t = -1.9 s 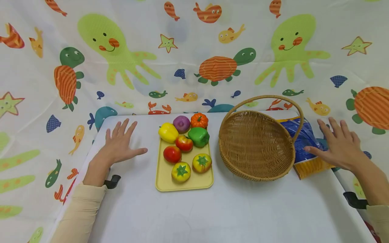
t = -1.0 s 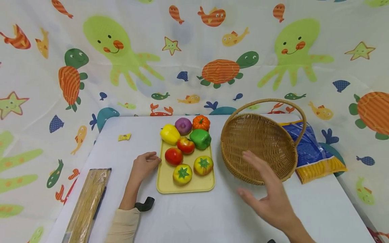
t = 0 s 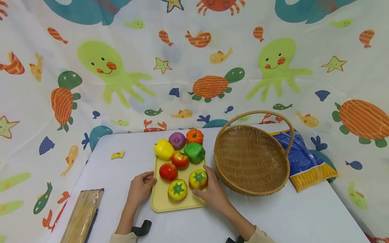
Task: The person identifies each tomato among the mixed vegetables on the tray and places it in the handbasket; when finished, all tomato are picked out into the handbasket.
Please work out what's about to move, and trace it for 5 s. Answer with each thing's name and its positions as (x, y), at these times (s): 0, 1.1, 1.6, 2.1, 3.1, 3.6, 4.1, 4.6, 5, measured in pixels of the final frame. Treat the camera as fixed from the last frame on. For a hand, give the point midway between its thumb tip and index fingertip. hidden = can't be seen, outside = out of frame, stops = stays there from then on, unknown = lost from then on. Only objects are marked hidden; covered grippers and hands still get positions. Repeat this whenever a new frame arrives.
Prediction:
yellow tomato with green leaves: (198, 179) (196, 180) (211, 177) (242, 154) (238, 151) (237, 154) (237, 155) (239, 154) (241, 154)
right hand: (195, 178) (191, 181) (206, 179) (238, 156) (234, 152) (234, 155) (234, 155) (234, 154) (236, 152)

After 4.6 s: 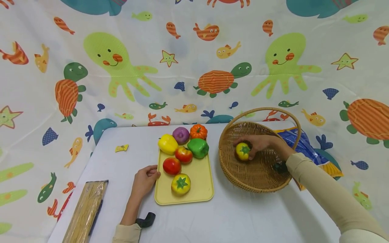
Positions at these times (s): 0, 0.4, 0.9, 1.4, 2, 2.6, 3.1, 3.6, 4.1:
yellow-red tomato with green leaves: (181, 184) (181, 184) (181, 184) (181, 184) (181, 183) (181, 182) (186, 179) (208, 167) (234, 148)
right hand: (238, 151) (240, 149) (239, 147) (188, 187) (176, 183) (175, 183) (180, 178) (202, 168) (230, 149)

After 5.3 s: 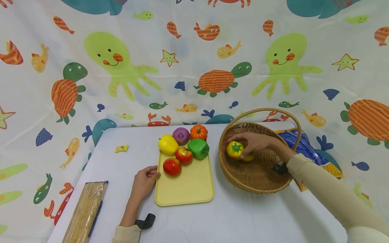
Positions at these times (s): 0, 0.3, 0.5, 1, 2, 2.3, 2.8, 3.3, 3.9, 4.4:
yellow-red tomato with green leaves: (235, 150) (234, 151) (234, 153) (234, 154) (235, 158) stops
right hand: (231, 150) (230, 152) (230, 153) (230, 154) (233, 147) (227, 141) (181, 166) (169, 169) (167, 165) (163, 164)

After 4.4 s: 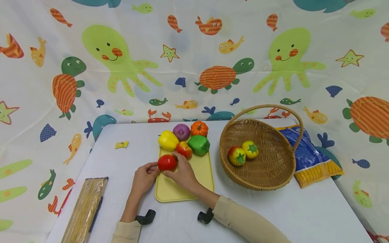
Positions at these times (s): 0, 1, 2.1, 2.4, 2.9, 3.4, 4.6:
red oval tomato: (167, 163) (165, 162) (224, 145) (238, 139) (243, 134) (240, 137) (255, 166)
right hand: (164, 163) (162, 162) (224, 145) (237, 138) (241, 133) (237, 136) (240, 129)

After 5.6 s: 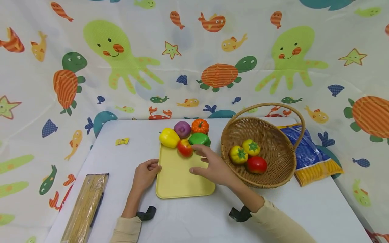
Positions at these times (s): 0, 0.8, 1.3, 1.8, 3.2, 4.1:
red tomato with yellow patch: (185, 148) (183, 144) (182, 145) (181, 148) (192, 156) (243, 139)
right hand: (187, 158) (175, 142) (174, 142) (173, 148) (182, 157) (236, 138)

